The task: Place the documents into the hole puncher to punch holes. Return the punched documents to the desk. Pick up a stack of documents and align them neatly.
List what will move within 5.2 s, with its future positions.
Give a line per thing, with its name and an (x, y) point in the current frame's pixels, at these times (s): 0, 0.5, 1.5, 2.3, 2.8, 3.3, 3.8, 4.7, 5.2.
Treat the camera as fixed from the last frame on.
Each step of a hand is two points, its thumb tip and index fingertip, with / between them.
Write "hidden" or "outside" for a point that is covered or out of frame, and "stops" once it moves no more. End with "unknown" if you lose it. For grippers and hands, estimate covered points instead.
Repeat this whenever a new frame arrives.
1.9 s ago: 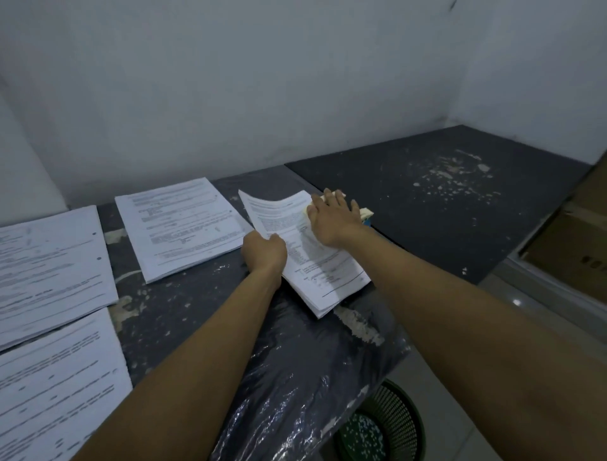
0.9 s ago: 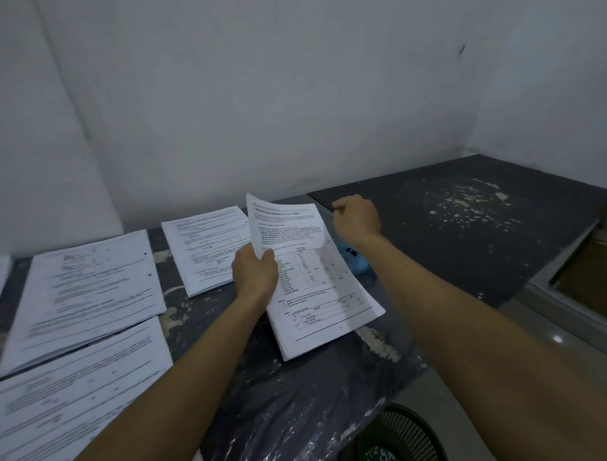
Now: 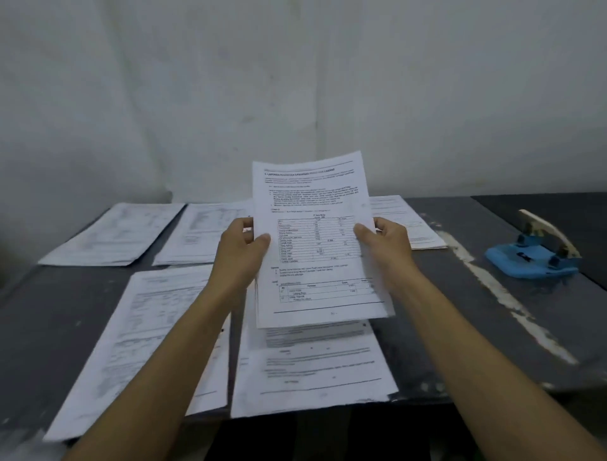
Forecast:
printed paper stack with text and tables: (316, 240) (184, 280) (1, 355) (39, 327) (39, 327) (39, 327) (39, 327) (39, 327) hidden
printed paper stack with financial tables: (116, 234) (116, 234) (116, 234) (115, 233) (115, 229) (102, 192) (135, 159) (347, 172) (428, 217)
left hand: (264, 229)/(261, 221) (116, 274)/(119, 259) outside (81, 250)/(68, 244) (89, 252)/(67, 243) (76, 220)/(70, 225) (99, 165)/(98, 156) (314, 175)/(314, 165) (395, 194)/(393, 186)
right hand: (357, 228)/(352, 228) (235, 264)/(241, 265) (68, 310)/(73, 315) (132, 237)/(133, 234) (130, 230)/(132, 226) (121, 210)/(122, 200) (166, 182)/(168, 170) (376, 193)/(379, 181) (468, 227)/(474, 212)

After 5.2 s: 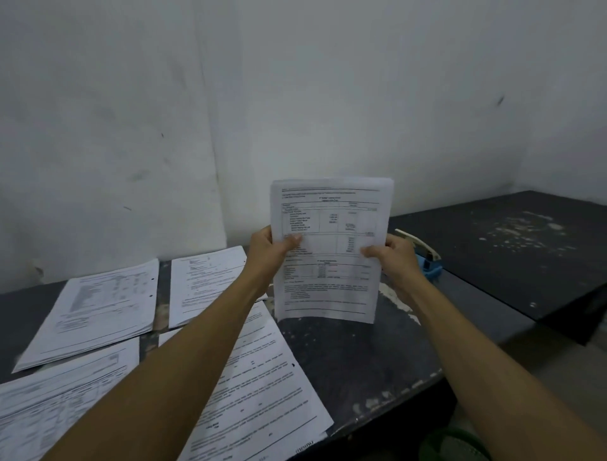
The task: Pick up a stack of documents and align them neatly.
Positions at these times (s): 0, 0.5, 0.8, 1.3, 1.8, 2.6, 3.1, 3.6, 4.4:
printed paper stack with financial tables: (330, 247) (341, 249) (347, 252) (343, 255) (341, 251) (343, 253) (345, 251) (347, 253) (360, 244)
left hand: (299, 232)/(295, 226) (314, 237)/(310, 235) (321, 235)/(315, 226) (331, 241)/(322, 230) (327, 237)/(319, 228) (329, 242)/(321, 232) (335, 238)/(325, 227) (336, 239)/(326, 229) (341, 237)/(337, 229)
right hand: (361, 250)/(362, 238) (378, 257)/(373, 249) (381, 263)/(381, 250) (371, 271)/(376, 255) (377, 256)/(373, 244) (373, 273)/(369, 263) (375, 264)/(372, 251) (377, 261)/(377, 256) (394, 223)/(398, 227)

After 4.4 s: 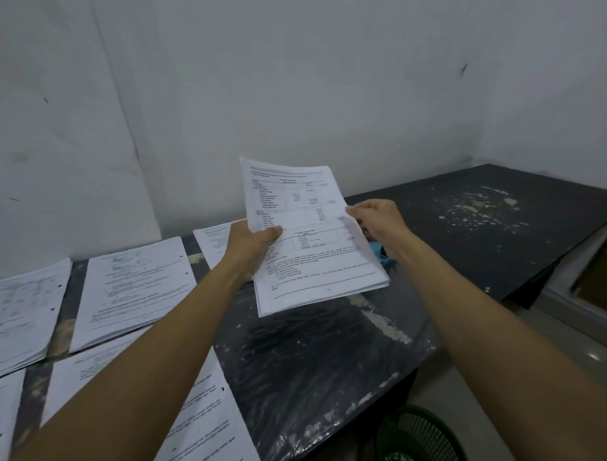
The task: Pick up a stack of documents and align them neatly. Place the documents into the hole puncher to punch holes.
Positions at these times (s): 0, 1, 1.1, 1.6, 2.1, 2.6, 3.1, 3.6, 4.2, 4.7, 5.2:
printed paper stack with financial tables: (306, 236) (348, 264) (349, 264) (354, 268) (351, 269) (345, 271) (343, 270) (354, 269) (314, 268) (251, 291) (159, 372)
blue hole puncher: (379, 252) (376, 241) (377, 240) (377, 241) (373, 245) (388, 241) (389, 242) (379, 241) (372, 251) stops
left hand: (283, 229)/(279, 219) (323, 260)/(317, 254) (326, 261)/(320, 256) (331, 264)/(324, 260) (331, 266)/(324, 261) (329, 265)/(326, 261) (330, 267)/(324, 261) (331, 264)/(325, 260) (294, 257)/(290, 249) (220, 284)/(214, 271) (87, 368)/(87, 349)
right hand: (345, 210)/(349, 215) (356, 214)/(352, 223) (355, 215)/(353, 223) (352, 215)/(346, 221) (352, 218)/(347, 220) (348, 236)/(345, 228) (345, 239)/(343, 230) (349, 211)/(345, 218) (343, 216)/(338, 204) (277, 263)/(281, 258) (198, 332)/(205, 320)

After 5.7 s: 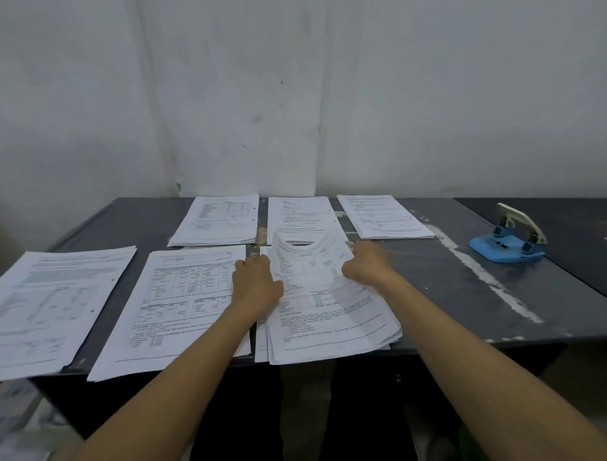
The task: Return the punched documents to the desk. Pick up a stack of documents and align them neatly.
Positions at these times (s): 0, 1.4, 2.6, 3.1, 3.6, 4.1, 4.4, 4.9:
printed paper stack with financial tables: (318, 295) (325, 241) (320, 211) (314, 191) (228, 236) (197, 296) (197, 301) (193, 246)
printed paper stack with text lines: (263, 347) (267, 309) hidden hidden hidden hidden hidden hidden
printed paper stack with dense tables: (171, 306) (171, 306) (171, 306) (171, 306) (171, 306) (171, 306) (190, 367) (190, 335)
left hand: (279, 280)/(270, 272) (292, 230)/(286, 211) (295, 197)/(290, 184) (291, 178)/(286, 169) (197, 214)/(192, 207) (167, 285)/(149, 269) (168, 291)/(123, 261) (157, 227)/(152, 217)
right hand: (349, 266)/(351, 267) (351, 228)/(357, 216) (353, 209)/(352, 202) (352, 193)/(343, 187) (268, 221)/(271, 219) (236, 269)/(238, 270) (235, 272)/(249, 255) (219, 239)/(230, 228)

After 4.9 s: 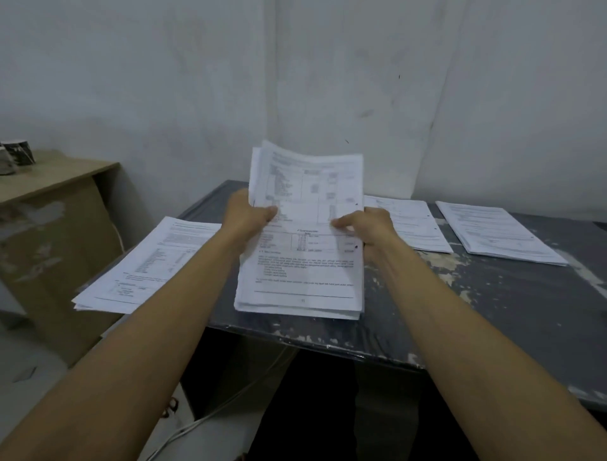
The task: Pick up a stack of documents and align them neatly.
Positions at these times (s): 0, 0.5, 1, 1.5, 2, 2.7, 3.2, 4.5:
printed paper stack with text and tables: (152, 266) (152, 266) (152, 266) (152, 266) (152, 266) (152, 266) (95, 266) (198, 267)
printed paper stack with financial tables: (303, 231) (315, 202) (317, 200) (273, 196) (196, 245) (186, 262) (185, 261) (247, 205)
left hand: (277, 208)/(272, 199) (287, 179)/(279, 169) (288, 186)/(284, 178) (244, 172)/(238, 164) (171, 231)/(162, 225) (162, 252)/(150, 243) (164, 250)/(150, 237) (205, 195)/(199, 193)
right hand: (330, 228)/(339, 219) (338, 205)/(347, 190) (346, 219)/(345, 207) (304, 195)/(307, 184) (222, 232)/(227, 225) (217, 243)/(222, 238) (214, 243)/(219, 236) (281, 196)/(278, 184)

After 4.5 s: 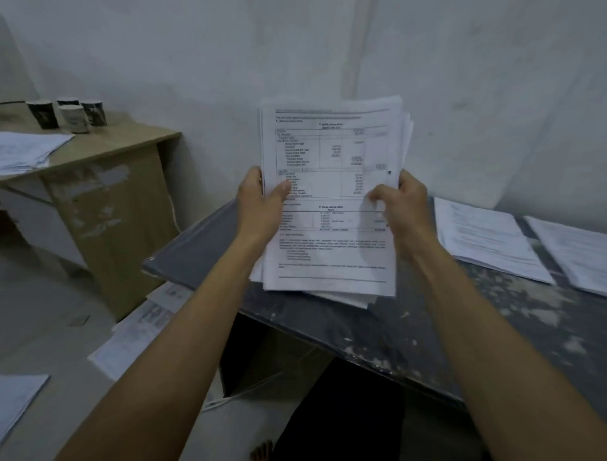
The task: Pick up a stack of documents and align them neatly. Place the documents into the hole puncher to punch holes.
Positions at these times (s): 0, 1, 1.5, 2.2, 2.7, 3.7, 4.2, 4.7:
printed paper stack with financial tables: (330, 198) (443, 181) (445, 202) (449, 206) (457, 211) (451, 212) (422, 185) (387, 179)
left hand: (285, 181)/(279, 178) (378, 207)/(382, 208) (391, 211)/(391, 199) (438, 149)/(421, 139) (455, 152)/(438, 139) (436, 186)/(425, 168) (393, 179)/(389, 170) (366, 174)/(362, 168)
right hand: (371, 193)/(371, 179) (480, 235)/(481, 235) (472, 249)/(473, 239) (511, 185)/(513, 178) (528, 184)/(537, 179) (508, 203)/(524, 176) (458, 192)/(459, 186) (418, 181)/(419, 182)

